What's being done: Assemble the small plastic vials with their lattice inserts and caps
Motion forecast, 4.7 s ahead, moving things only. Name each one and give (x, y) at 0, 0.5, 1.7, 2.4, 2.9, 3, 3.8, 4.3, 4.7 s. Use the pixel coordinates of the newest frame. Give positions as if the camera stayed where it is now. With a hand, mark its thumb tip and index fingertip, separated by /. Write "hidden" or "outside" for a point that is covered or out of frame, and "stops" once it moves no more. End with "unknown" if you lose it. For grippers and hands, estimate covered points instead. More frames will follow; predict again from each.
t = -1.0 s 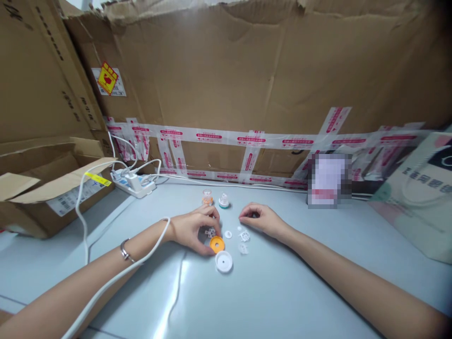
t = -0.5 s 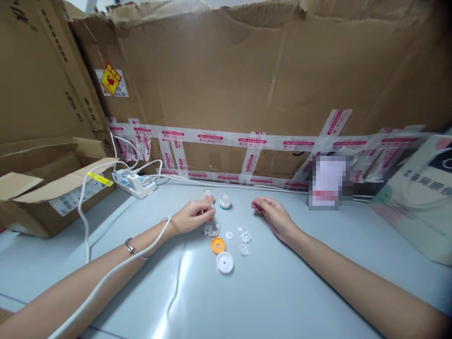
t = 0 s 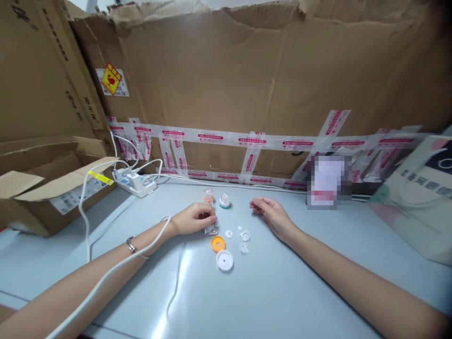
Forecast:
orange round plastic base: (218, 244) (218, 244) (228, 226) (230, 231) (230, 233) (230, 234) (229, 239) (228, 238) (228, 233)
left hand: (219, 218)/(215, 225) (201, 190)/(224, 199) (226, 233)/(229, 221) (230, 241)/(234, 224) (231, 243)/(236, 229) (231, 244)/(235, 231) (230, 248)/(233, 233) (230, 247)/(233, 234) (231, 242)/(233, 228)
right hand: (252, 199)/(252, 203) (282, 194)/(257, 202) (269, 212)/(257, 212) (257, 228)/(247, 226) (245, 218)/(242, 221) (243, 219)/(241, 221) (234, 226)/(232, 228) (233, 236)/(231, 240) (231, 232)/(230, 234)

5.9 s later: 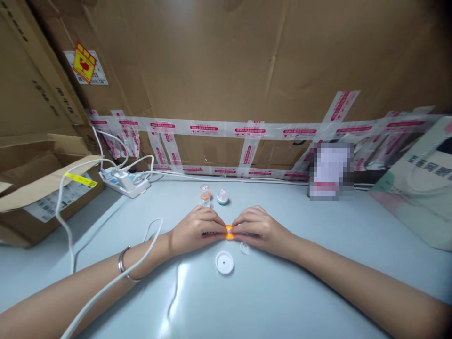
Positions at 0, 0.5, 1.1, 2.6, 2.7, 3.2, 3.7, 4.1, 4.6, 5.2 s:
tiny white plastic gear: hidden hidden hidden hidden hidden (216, 225) (216, 223) (226, 230) stops
left hand: (225, 236)/(230, 233) (224, 236)/(232, 235) (227, 238)/(231, 237) (219, 222)/(222, 220) (214, 214)/(217, 215) (217, 224)/(219, 223) (217, 225)/(217, 224) (225, 232)/(228, 230) (229, 228)/(228, 228) (218, 235)/(230, 232)
right hand: (236, 238)/(230, 233) (236, 238)/(230, 237) (236, 239)/(230, 236) (233, 234)/(231, 230) (234, 233)/(232, 224) (234, 241)/(228, 224) (233, 242)/(226, 222) (232, 242)/(230, 225) stops

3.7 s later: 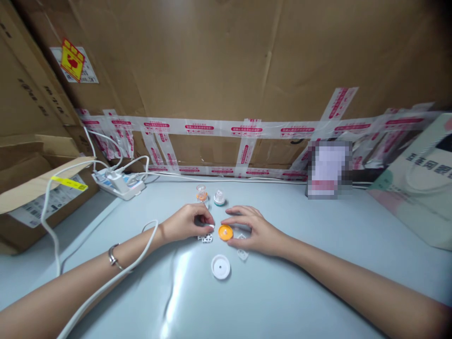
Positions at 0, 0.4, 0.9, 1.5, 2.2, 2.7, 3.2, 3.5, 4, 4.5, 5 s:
tiny white plastic gear: (212, 226) (222, 233) (225, 233) (224, 233) (223, 232) stops
tiny white plastic gear: hidden hidden hidden hidden hidden hidden (237, 229) (236, 229) (228, 226) (226, 231) (226, 233)
left hand: (213, 228)/(213, 226) (221, 235)/(224, 232) (225, 230)/(224, 230) (214, 239)/(227, 235) (226, 245)/(225, 227) (227, 241)/(225, 226) (228, 244)/(229, 225) (229, 244)/(228, 227) stops
right hand: (230, 245)/(222, 225) (228, 245)/(226, 228) (228, 245)/(227, 228) (228, 245)/(227, 228) (228, 245)/(226, 227) (227, 240)/(226, 227) (237, 229)/(232, 226) (238, 227)/(236, 229) (232, 228)/(229, 231) (233, 234)/(227, 238) (233, 238)/(224, 235)

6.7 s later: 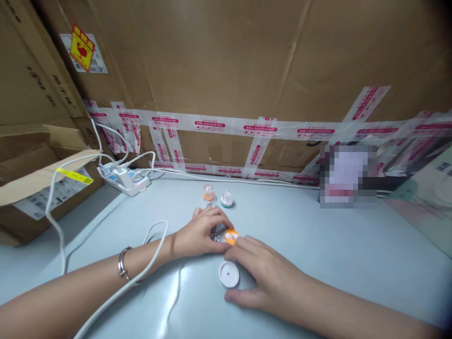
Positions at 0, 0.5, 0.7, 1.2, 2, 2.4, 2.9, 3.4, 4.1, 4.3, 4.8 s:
white round plastic cap: (229, 274) (243, 218) (248, 208) (238, 225) (233, 233) stops
right hand: (228, 301)/(229, 273) (249, 212)/(244, 217) (252, 205)/(248, 207) (237, 223)/(232, 216) (229, 240)/(226, 230) (229, 250)/(227, 232) (232, 249)/(227, 233) (233, 242)/(225, 237) (237, 246)/(233, 227) (235, 245)/(231, 230) (237, 245)/(231, 232)

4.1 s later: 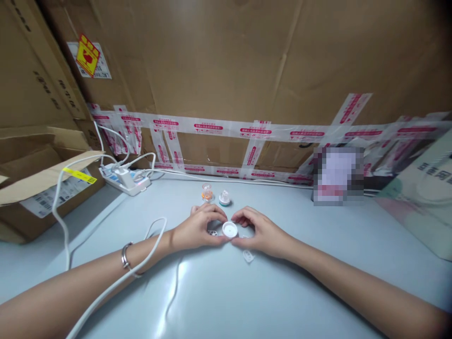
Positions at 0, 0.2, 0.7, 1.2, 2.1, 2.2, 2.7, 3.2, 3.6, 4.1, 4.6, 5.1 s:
orange round plastic base: hidden hidden hidden hidden (234, 232) (235, 228) (234, 221) (238, 225) (238, 230) stops
white round plastic cap: (230, 230) (229, 229) (229, 229) (230, 228) (229, 228) (229, 225) (229, 218) (232, 225) (231, 230) (231, 229) (229, 225) (234, 229)
left hand: (229, 240)/(230, 227) (226, 242)/(230, 226) (231, 234)/(233, 223) (231, 235)/(230, 227) (228, 234)/(236, 223) (229, 231)/(235, 222) (228, 224)/(233, 211) (230, 232)/(238, 219) (229, 238)/(237, 222) (231, 237)/(235, 223) (228, 234)/(238, 219) (232, 237)/(241, 221)
right hand: (234, 241)/(231, 223) (232, 240)/(229, 226) (234, 240)/(229, 228) (235, 240)/(230, 228) (233, 239)/(229, 225) (234, 236)/(229, 223) (233, 229)/(228, 212) (234, 235)/(232, 221) (235, 240)/(231, 223) (234, 241)/(232, 225) (234, 234)/(234, 218) (237, 224)/(240, 216)

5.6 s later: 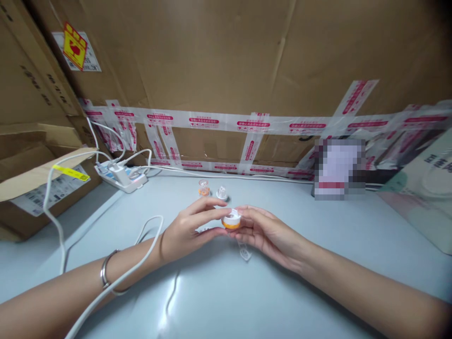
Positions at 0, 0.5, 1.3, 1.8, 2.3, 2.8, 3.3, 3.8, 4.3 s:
orange round plastic base: (232, 226) (231, 229) hidden hidden (227, 220) (234, 205) (234, 208) stops
white round plastic cap: (232, 218) (232, 220) (230, 220) (226, 215) (227, 213) (228, 202) (228, 203) (228, 204) (217, 202)
left hand: (225, 232)/(235, 213) (218, 229)/(230, 221) (216, 228)/(227, 222) (219, 224)/(226, 221) (224, 215)/(224, 218) (224, 209)/(224, 212) (227, 207)/(226, 212) (228, 209)/(226, 213) (215, 210)/(214, 211)
right hand: (238, 211)/(232, 213) (235, 215)/(232, 220) (226, 234)/(223, 217) (225, 227)/(224, 214) (227, 225)/(226, 213) (230, 213)/(229, 200) (233, 212)/(227, 197) (231, 212)/(225, 201) (236, 209)/(232, 200)

